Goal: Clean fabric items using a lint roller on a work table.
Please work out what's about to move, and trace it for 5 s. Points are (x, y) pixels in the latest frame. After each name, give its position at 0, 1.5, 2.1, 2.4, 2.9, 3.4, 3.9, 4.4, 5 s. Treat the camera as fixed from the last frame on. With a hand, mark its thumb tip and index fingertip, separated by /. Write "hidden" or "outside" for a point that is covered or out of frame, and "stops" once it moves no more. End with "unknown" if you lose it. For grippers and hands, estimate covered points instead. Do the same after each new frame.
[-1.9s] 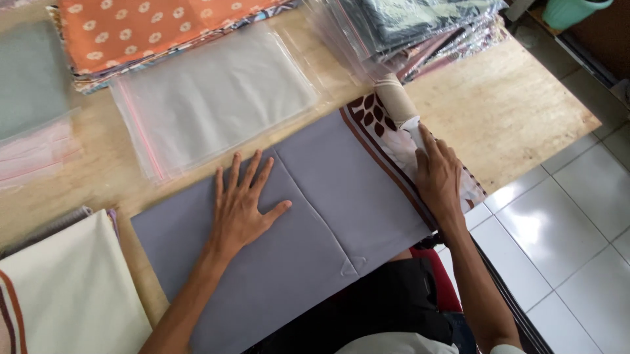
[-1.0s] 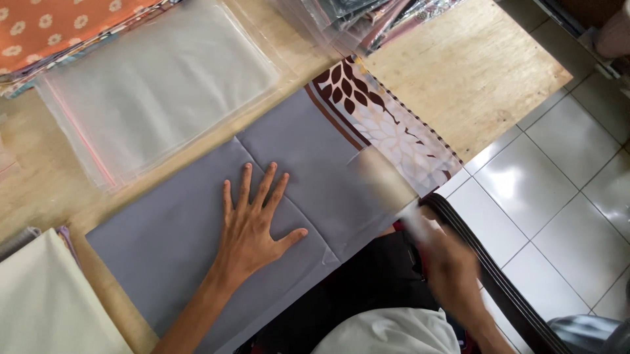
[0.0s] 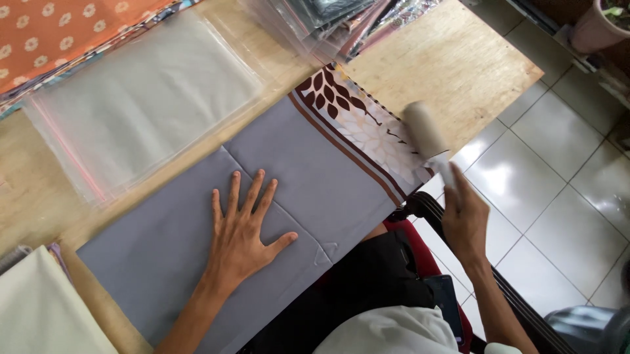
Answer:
lint roller with white handle: (431, 142) (172, 280) (91, 240) (160, 244) (254, 123) (233, 179) (343, 74) (299, 117) (267, 157)
left hand: (297, 234)/(273, 179) (263, 342)/(225, 315) (229, 344)/(189, 323) (130, 249)/(93, 231) (163, 232)/(123, 217) (196, 218)/(162, 195) (200, 219)/(168, 193) stops
right hand: (447, 191)/(453, 166) (203, 253)/(186, 245) (160, 235)/(130, 232) (209, 260)/(201, 264) (280, 159)/(277, 163) (282, 200)/(273, 203) (359, 116)/(351, 116) (335, 148)/(322, 152) (304, 182)/(295, 188)

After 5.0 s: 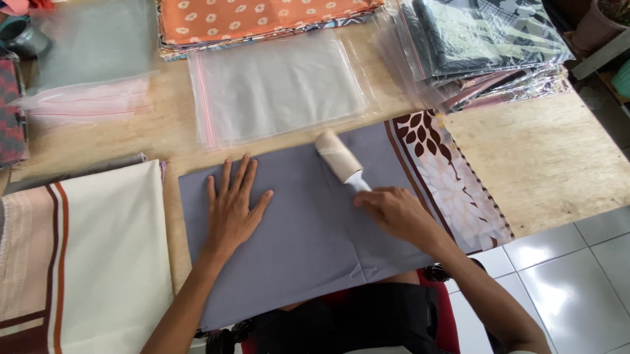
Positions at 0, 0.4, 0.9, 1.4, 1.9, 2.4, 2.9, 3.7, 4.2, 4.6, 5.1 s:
lint roller with white handle: (345, 166) (442, 130) (354, 217) (464, 202) (419, 223) (375, 249) (494, 209) (251, 206) (234, 278) (222, 226) (254, 298)
left hand: (270, 193)/(256, 162) (270, 193)/(256, 162) (295, 235)/(280, 192) (302, 260)/(292, 218) (302, 262)/(291, 218) (303, 262)/(290, 218) (302, 262)/(289, 218) (210, 155)/(225, 153) (198, 154)/(215, 152) (201, 156)/(216, 151) (204, 161)/(216, 157)
right hand: (368, 200)/(358, 202) (434, 172)/(427, 169) (374, 270)/(368, 270) (462, 249)/(451, 250) (444, 273)/(424, 273) (406, 297)/(393, 299) (494, 256)/(481, 256) (293, 218)/(277, 204) (269, 264)/(259, 260) (259, 229)/(246, 220) (298, 302)/(280, 285)

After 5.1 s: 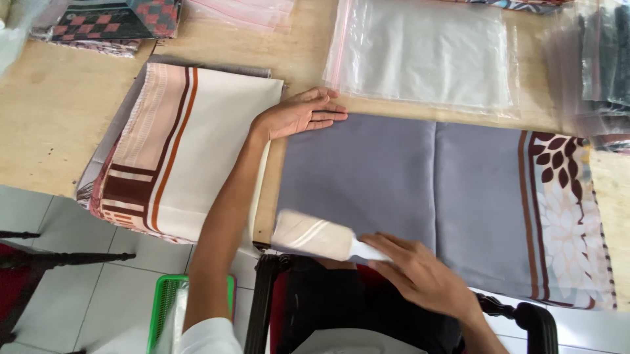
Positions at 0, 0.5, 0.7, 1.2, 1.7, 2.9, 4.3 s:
lint roller with white handle: (331, 241) (339, 246) (372, 243) (574, 280) (557, 272) (507, 265) (610, 281)
left hand: (329, 97)/(337, 98) (326, 192)/(334, 172) (344, 202)/(345, 177) (369, 229)/(364, 183) (371, 234)/(367, 183) stops
right hand: (372, 263)/(358, 241) (338, 283)/(331, 290) (373, 287)/(368, 292) (544, 309)/(530, 328) (551, 304)/(524, 313) (512, 307)/(503, 316) (589, 312)/(576, 341)

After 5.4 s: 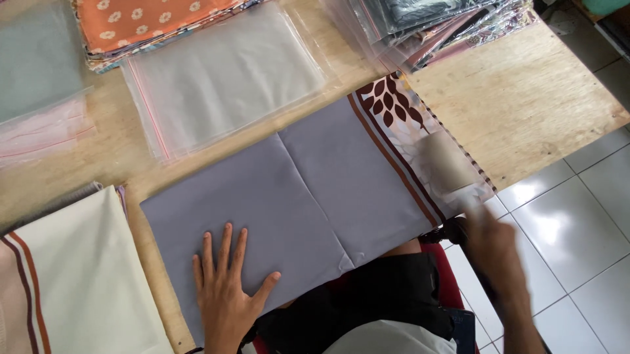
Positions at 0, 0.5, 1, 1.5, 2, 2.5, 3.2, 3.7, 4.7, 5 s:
lint roller with white handle: (453, 175) (389, 211) (373, 226) (405, 209) (472, 172) (474, 171) (319, 250) (479, 168) (429, 142) (329, 156)
left hand: (278, 273)/(243, 230) (278, 273)/(243, 230) (278, 274)/(244, 230) (278, 274)/(243, 231) (277, 273)/(243, 230) (277, 274)/(242, 231) (258, 265)/(232, 232) (260, 267)/(232, 233) (270, 251)/(253, 222) (296, 177)/(291, 150)
right hand: (468, 220)/(462, 221) (417, 249)/(417, 247) (406, 261)/(408, 242) (419, 259)/(417, 241) (470, 222)/(481, 208) (472, 214)/(481, 203) (351, 294)/(340, 301) (485, 225)/(469, 215) (444, 195)/(444, 171) (362, 184)/(354, 161)

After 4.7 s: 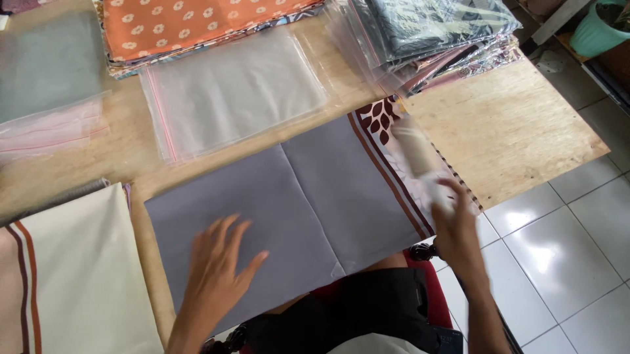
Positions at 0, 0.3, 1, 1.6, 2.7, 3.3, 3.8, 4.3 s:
lint roller with white handle: (421, 158) (328, 166) (327, 161) (342, 148) (390, 111) (404, 106) (385, 122) (370, 142)
left hand: (267, 252)/(252, 224) (295, 184)/(292, 159) (294, 173)/(291, 141) stops
right hand: (433, 208)/(434, 185) (357, 194)/(351, 172) (360, 188)/(354, 163) (371, 180)/(364, 159) (400, 157)/(402, 132) (415, 147)/(417, 122) (401, 164)/(401, 140) (382, 190)/(389, 167)

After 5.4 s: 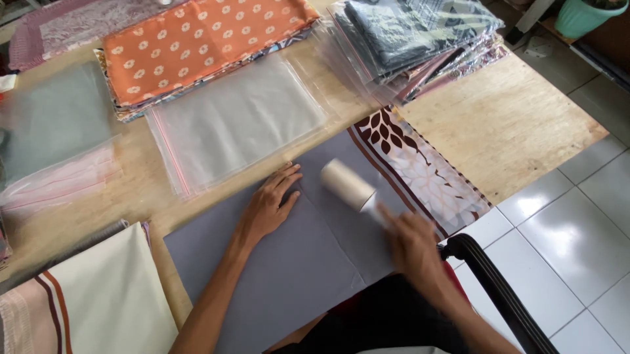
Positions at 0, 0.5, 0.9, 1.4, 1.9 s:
lint roller with white handle: (357, 193) (390, 176) (377, 186) (373, 223) (455, 177)
right hand: (399, 232)/(382, 205) (406, 244)/(418, 213) (409, 231)/(401, 201) (404, 274)/(399, 241) (464, 223)/(470, 195)

